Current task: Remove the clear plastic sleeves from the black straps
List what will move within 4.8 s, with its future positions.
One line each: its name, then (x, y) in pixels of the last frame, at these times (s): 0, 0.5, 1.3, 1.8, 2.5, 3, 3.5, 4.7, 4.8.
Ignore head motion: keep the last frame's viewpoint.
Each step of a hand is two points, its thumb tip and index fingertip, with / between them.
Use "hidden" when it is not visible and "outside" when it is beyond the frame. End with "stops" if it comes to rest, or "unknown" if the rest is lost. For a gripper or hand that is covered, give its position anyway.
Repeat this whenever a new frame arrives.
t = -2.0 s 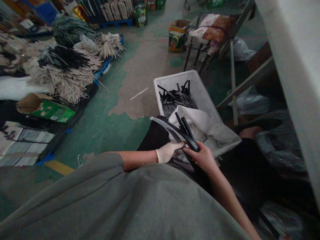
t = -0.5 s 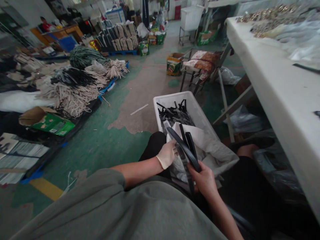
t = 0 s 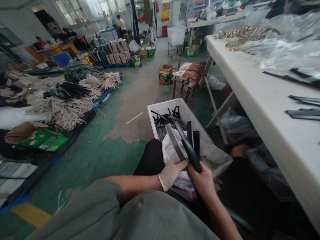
bunch of black straps: (193, 152) (194, 156) (185, 151) (205, 160) (245, 187) (276, 194) (272, 190) (228, 164) (223, 160)
single black strap: (180, 153) (182, 161) (176, 148) (179, 137) (188, 103) hidden hidden hidden hidden
clear plastic sleeve: (179, 151) (179, 152) (180, 154) (183, 151) (189, 119) hidden hidden hidden hidden
right hand: (187, 164)/(188, 169) (188, 166)/(189, 171) (181, 166)/(182, 165) (203, 177)/(200, 175) (240, 191)/(229, 189) (251, 195)/(240, 198) (245, 194)/(235, 196) (213, 172)/(203, 167) (211, 167)/(205, 165)

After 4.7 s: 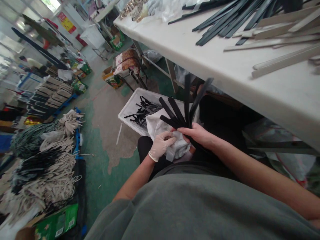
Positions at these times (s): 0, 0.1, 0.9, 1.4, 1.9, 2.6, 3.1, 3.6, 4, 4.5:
bunch of black straps: (183, 115) (179, 114) (190, 115) (173, 134) (170, 132) (165, 135) (158, 140) (159, 142) (161, 144) (158, 141)
clear plastic sleeve: (173, 148) (176, 149) (96, 134) (141, 141) (141, 141) (142, 145) (129, 146) (128, 152) (138, 151) (147, 148)
single black strap: hidden hidden (178, 123) (167, 146) (166, 144) (165, 145) (156, 148) (156, 152) (162, 153) (167, 152)
left hand: (177, 139)/(175, 140) (181, 142)/(179, 143) (55, 110)/(61, 104) (149, 137)/(151, 139) (151, 136)/(153, 135) (157, 141)/(159, 143) (151, 148)/(154, 149) (147, 150)/(148, 151) (154, 151)/(155, 151) (159, 148)/(158, 151)
right hand: (177, 129)/(173, 131) (175, 127)/(174, 128) (182, 128)/(183, 137) (171, 150)/(178, 157) (169, 147)/(175, 151) (167, 148)/(172, 150) (163, 152)/(167, 151) (160, 152)/(165, 151) (165, 153)/(171, 153) (168, 152)/(173, 153)

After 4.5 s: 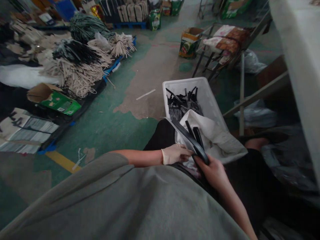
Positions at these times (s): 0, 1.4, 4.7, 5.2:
bunch of black straps: (197, 143) (298, 202) (291, 176) (237, 150)
clear plastic sleeve: (180, 137) (195, 171) hidden hidden
single black strap: (195, 160) (195, 171) hidden hidden
clear plastic sleeve: hidden hidden (201, 136) (198, 173)
left hand: (193, 150)/(187, 149) (186, 108)/(190, 107) (204, 135)/(200, 136) (206, 180)/(198, 181)
right hand: (197, 161)/(198, 165) (264, 208)/(250, 217) (256, 173)/(238, 174) (214, 157)/(210, 154)

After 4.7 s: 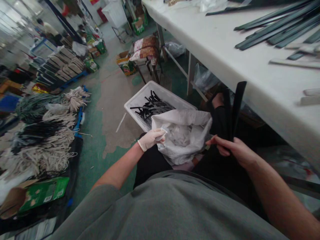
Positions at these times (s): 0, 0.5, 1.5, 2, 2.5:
bunch of black straps: (231, 120) (189, 128) (187, 140) (183, 137) (182, 149)
clear plastic sleeve: (165, 134) (180, 169) (146, 144) (148, 146) (145, 144)
left hand: (165, 132)/(166, 134) (187, 171)/(186, 176) (161, 141)/(162, 145) (173, 146)/(173, 150) (162, 142)/(160, 144)
right hand: (213, 135)/(209, 143) (178, 147)/(178, 145) (182, 154)/(185, 164) (177, 147)/(178, 155) (185, 164)/(185, 161)

